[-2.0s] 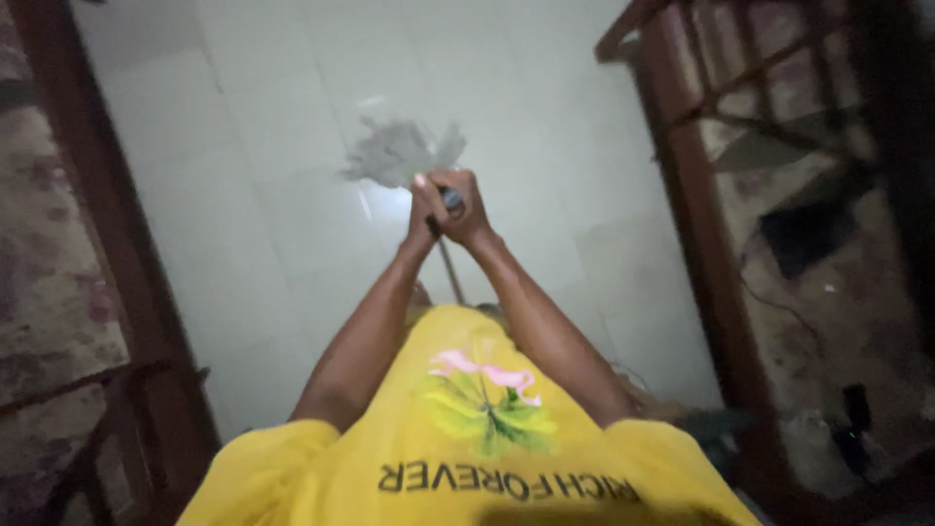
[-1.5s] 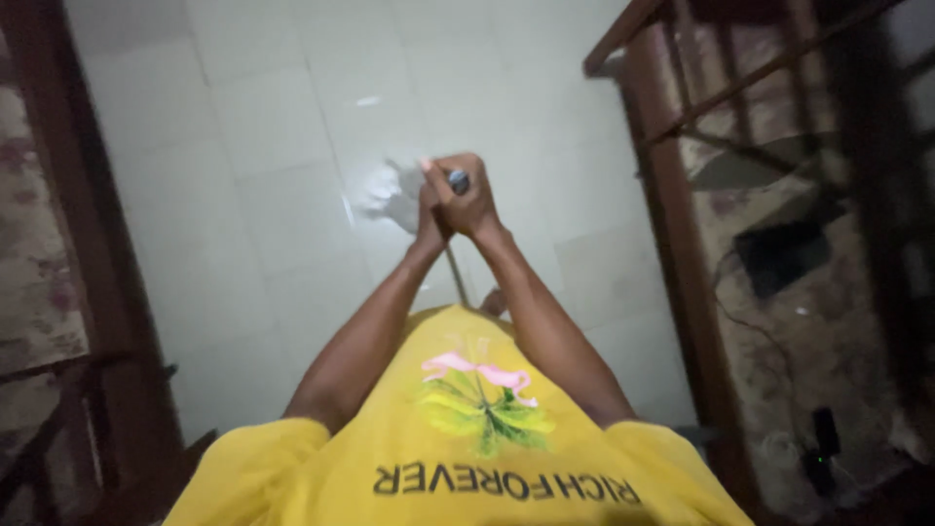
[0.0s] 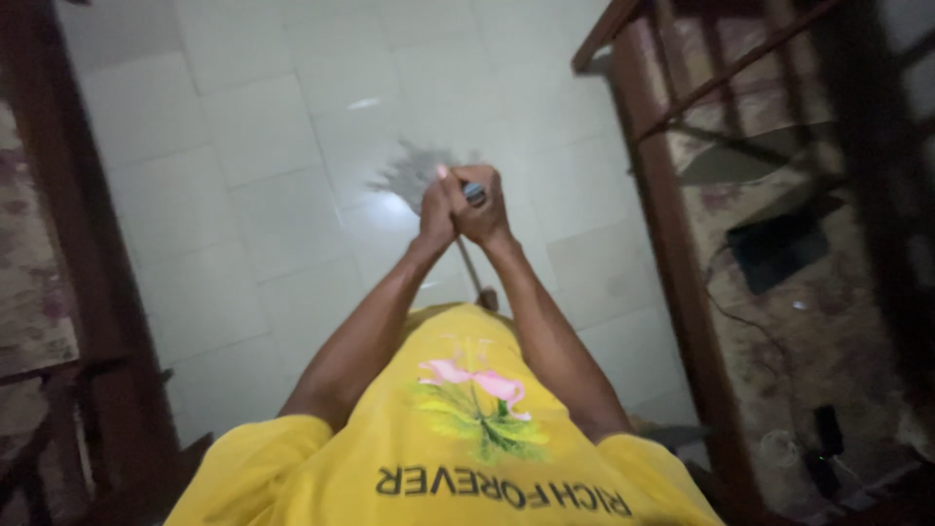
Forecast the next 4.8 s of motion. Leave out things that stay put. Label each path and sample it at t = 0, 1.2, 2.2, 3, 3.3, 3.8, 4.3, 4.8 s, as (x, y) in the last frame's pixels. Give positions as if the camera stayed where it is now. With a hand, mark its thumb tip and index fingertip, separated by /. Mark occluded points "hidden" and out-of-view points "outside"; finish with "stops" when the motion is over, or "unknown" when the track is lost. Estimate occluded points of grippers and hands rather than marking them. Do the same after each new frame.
grey string mop with long handle: (419, 178) (435, 164) (460, 158) (423, 223) (419, 223) (444, 134) (437, 157) (435, 200)
left hand: (468, 183)/(468, 186) (484, 201)/(480, 204) (488, 201)/(483, 198) (491, 191)/(484, 190) (491, 186)/(483, 187) (485, 172)/(477, 175) (496, 176)/(490, 176) (501, 171)/(497, 168)
right hand: (441, 171)/(462, 191) (454, 198)/(466, 214) (460, 207)/(474, 219) (450, 159)/(476, 186) (452, 154)/(485, 179) (447, 183)/(464, 196) (459, 159)/(487, 180) (463, 143)/(496, 167)

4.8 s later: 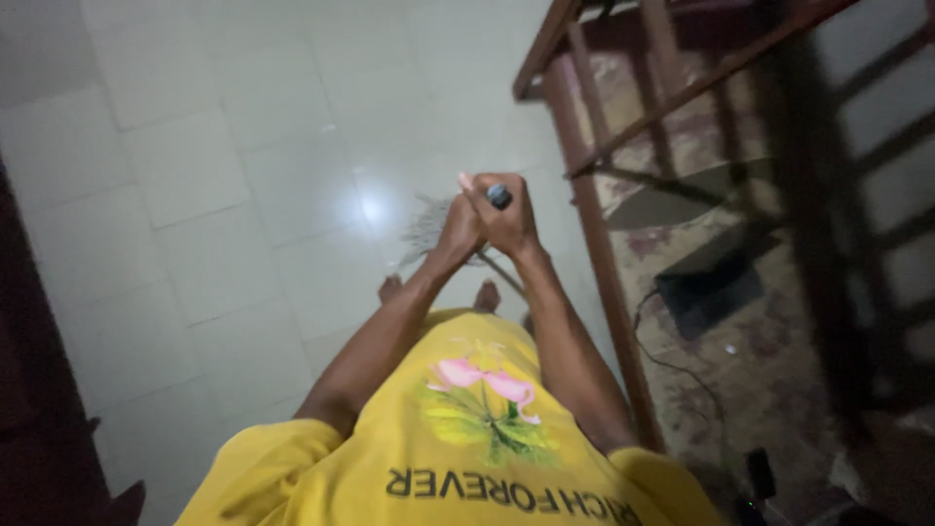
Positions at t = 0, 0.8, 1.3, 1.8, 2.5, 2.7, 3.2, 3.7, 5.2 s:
grey string mop with long handle: (434, 231) (451, 173) (453, 250) (450, 181) (468, 196) (470, 239) (469, 203) (489, 166) (512, 112)
left hand: (498, 202)/(493, 198) (506, 205)/(500, 205) (516, 213)/(507, 217) (501, 208)/(497, 205) (519, 195)/(517, 206) (540, 215)/(532, 213) (525, 198)/(519, 200) (517, 201)/(509, 181) (519, 222)/(519, 199)
right hand: (464, 181)/(495, 203) (479, 200)/(484, 201) (485, 180)/(510, 203) (476, 208)/(481, 214) (509, 181)/(524, 206) (516, 174)/(535, 203) (508, 183)/(527, 207) (494, 202)/(496, 196) (511, 224)/(511, 222)

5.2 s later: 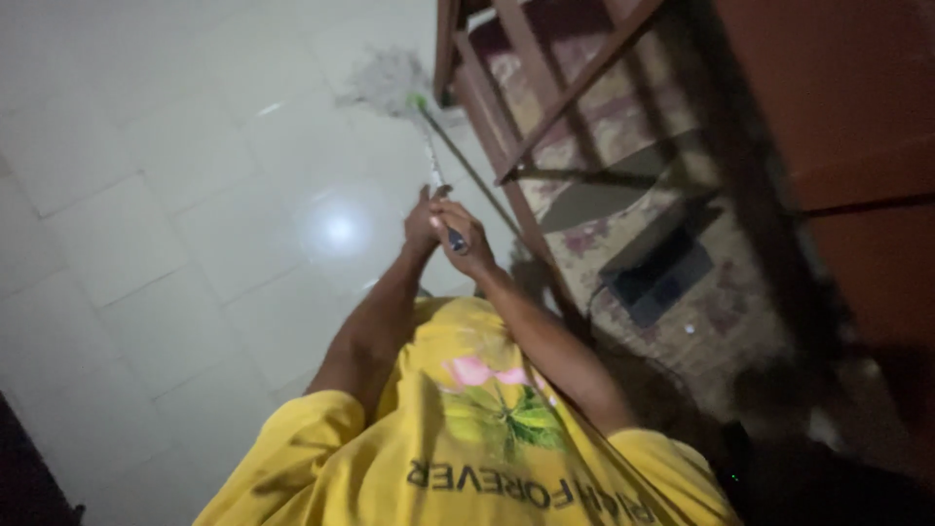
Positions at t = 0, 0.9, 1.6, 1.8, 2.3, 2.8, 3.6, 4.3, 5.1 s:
grey string mop with long handle: (416, 105) (434, 148) (423, 193) (429, 186) (413, 169) (386, 204) (364, 150) (382, 228) (382, 115)
left hand: (453, 214)/(449, 191) (474, 223)/(470, 206) (456, 208)/(462, 206) (459, 221)/(456, 210) (443, 225)/(437, 215) (441, 215)/(442, 213) (423, 207)/(415, 200) (454, 196)/(448, 201) (448, 195)/(442, 178)
right hand: (436, 220)/(436, 218) (441, 213)/(450, 225) (427, 214)/(432, 212) (411, 222)/(417, 217) (404, 234)/(421, 239) (399, 215)/(413, 225) (392, 232)/(394, 228) (417, 175)/(435, 204) (428, 210)/(435, 210)

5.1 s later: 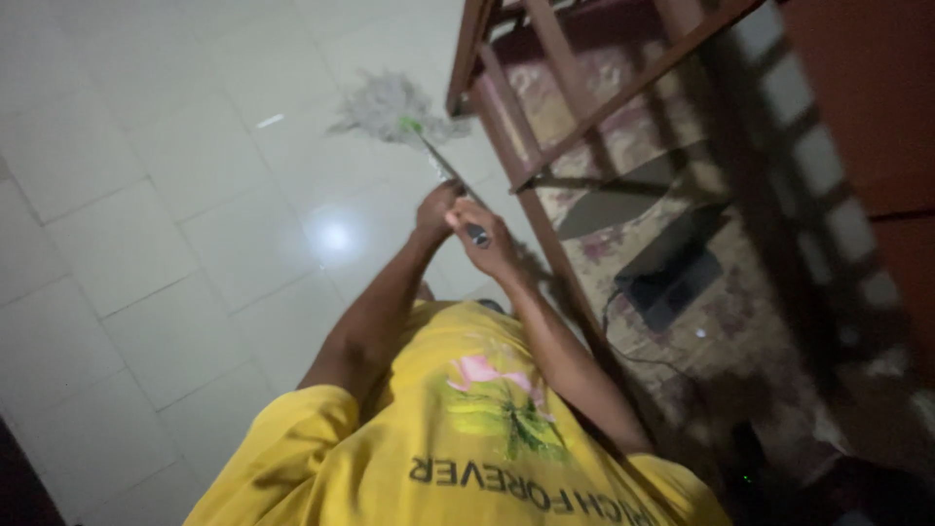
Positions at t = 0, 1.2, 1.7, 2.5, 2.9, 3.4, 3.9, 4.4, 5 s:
grey string mop with long handle: (408, 124) (436, 168) (445, 142) (414, 242) (418, 168) (426, 196) (417, 261) (413, 205) (399, 245)
left hand: (467, 205)/(461, 187) (469, 205)/(463, 204) (464, 202)/(462, 196) (481, 218)/(478, 211) (465, 213)/(455, 212) (477, 226)/(471, 222) (479, 230)/(472, 229) (458, 229)/(452, 229) (466, 229)/(461, 235)
right hand: (450, 219)/(457, 219) (436, 205)/(438, 199) (439, 223)/(441, 216) (444, 192)/(471, 217) (438, 237)/(443, 234) (451, 224)/(470, 237) (453, 190)/(471, 215) (434, 249)/(441, 249) (448, 211)/(469, 235)

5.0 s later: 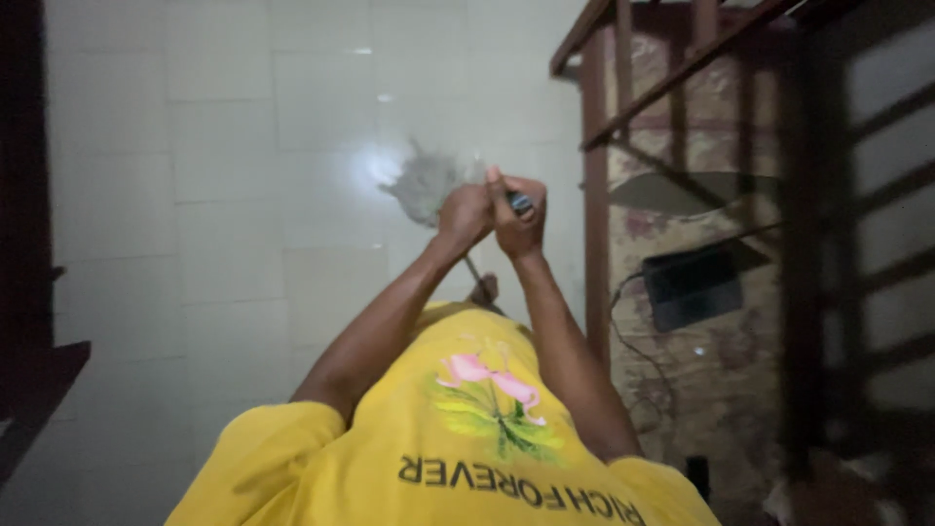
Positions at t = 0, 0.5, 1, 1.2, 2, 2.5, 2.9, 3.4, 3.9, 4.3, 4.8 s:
grey string mop with long handle: (430, 191) (413, 199) (424, 149) (429, 134) (394, 202) (363, 182) (377, 142) (338, 174) (296, 213) (308, 139) (292, 188)
left hand: (499, 200)/(492, 206) (486, 196)/(475, 203) (460, 199)/(460, 193) (457, 204)/(455, 196) (462, 198)/(458, 203) (406, 210)/(407, 208) (404, 187)/(402, 187) (385, 203)/(393, 209) (379, 221)/(371, 216) (357, 192)/(354, 195) (375, 198)/(371, 195)
right hand: (492, 171)/(504, 204) (466, 186)/(472, 204) (432, 210)/(440, 213) (427, 223)/(440, 221) (442, 182)/(454, 209) (366, 221)/(391, 229) (341, 201)/(366, 210) (336, 193)/(355, 214) (328, 193)/(350, 217) (299, 210)/(331, 219) (324, 161)/(345, 191)

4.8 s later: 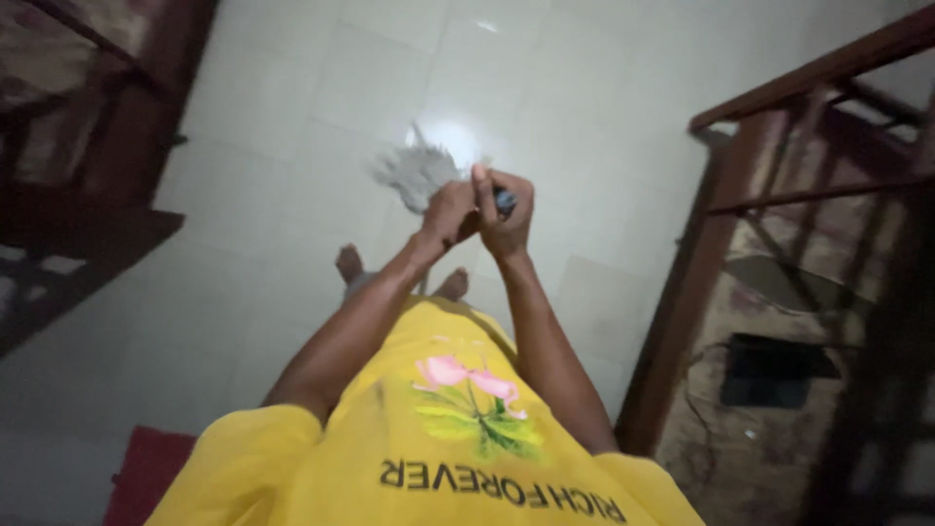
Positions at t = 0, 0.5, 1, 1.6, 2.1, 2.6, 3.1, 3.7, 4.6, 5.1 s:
grey string mop with long handle: (424, 180) (423, 199) (473, 140) (412, 193) (435, 143) (412, 136) (366, 189) (378, 140) (380, 180) (411, 124)
left hand: (492, 205)/(486, 201) (492, 188)/(487, 185) (484, 197)/(477, 196) (484, 198)/(478, 206) (462, 188)/(462, 190) (460, 195)/(455, 194) (452, 183)/(446, 194) (445, 168)/(454, 182) (441, 168)/(445, 172) (436, 190)/(437, 179)
right hand: (478, 169)/(484, 201) (461, 170)/(480, 201) (439, 208)/(454, 218) (478, 168)/(482, 203) (427, 201)/(441, 206) (433, 193)/(445, 206) (424, 167)/(439, 196) (415, 180)/(429, 192) (409, 158)/(421, 188) (395, 203)/(419, 211)

